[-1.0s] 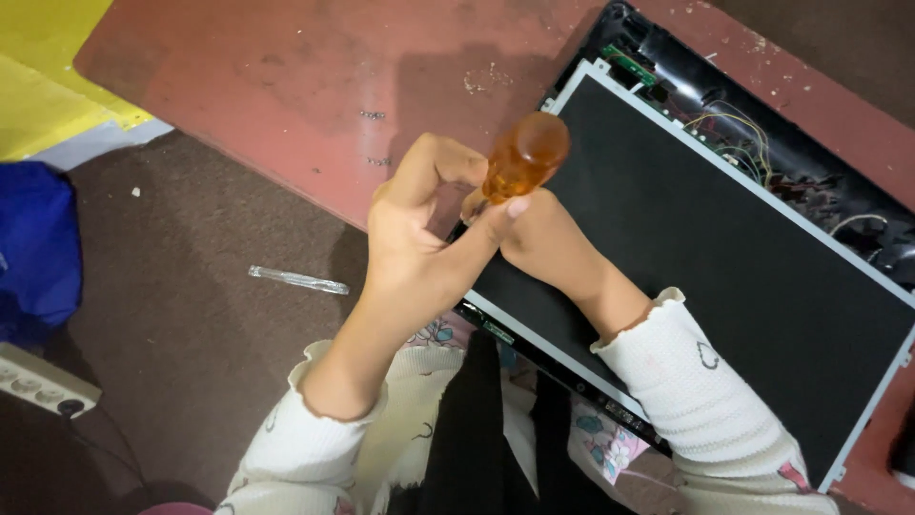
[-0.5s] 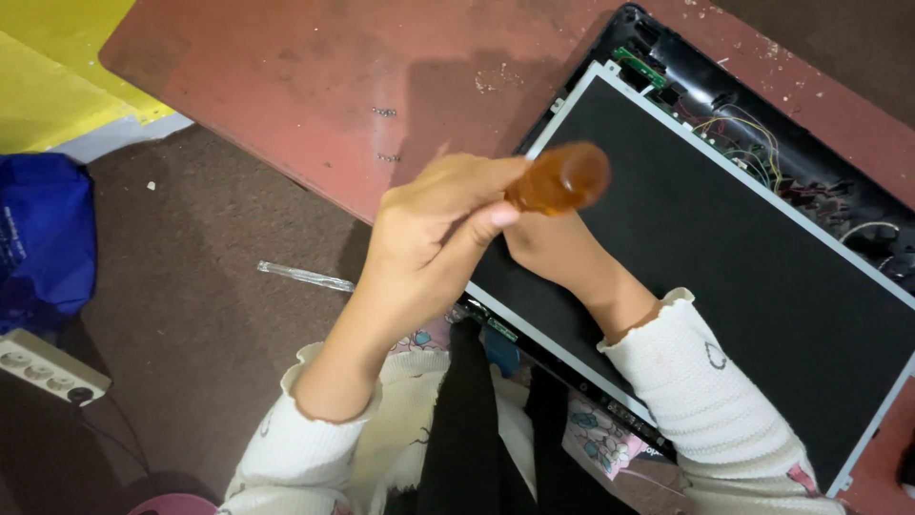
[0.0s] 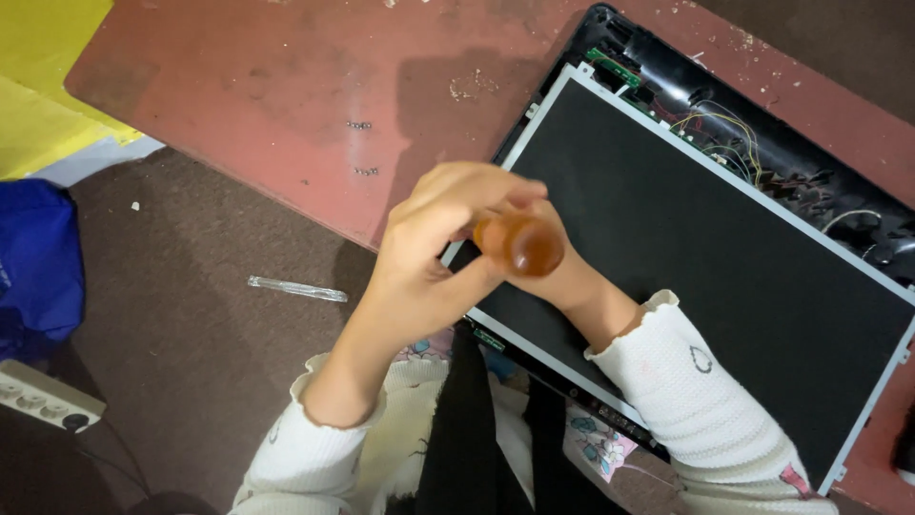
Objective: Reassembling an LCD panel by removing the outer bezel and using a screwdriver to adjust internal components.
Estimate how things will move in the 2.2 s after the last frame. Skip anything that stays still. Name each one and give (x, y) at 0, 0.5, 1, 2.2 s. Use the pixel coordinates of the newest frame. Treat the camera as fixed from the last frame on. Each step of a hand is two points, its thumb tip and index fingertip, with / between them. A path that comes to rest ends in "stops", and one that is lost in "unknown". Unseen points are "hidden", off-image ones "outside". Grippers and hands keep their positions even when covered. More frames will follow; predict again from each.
amber-handled screwdriver: (508, 240) (515, 181) (505, 199) (547, 178)
left hand: (525, 257)/(534, 200) (490, 222)/(487, 206) (497, 227)/(494, 213) (494, 221)/(500, 205)
right hand: (471, 250)/(464, 212) (476, 233)/(466, 219) (483, 228)/(476, 219) (485, 229)/(469, 221)

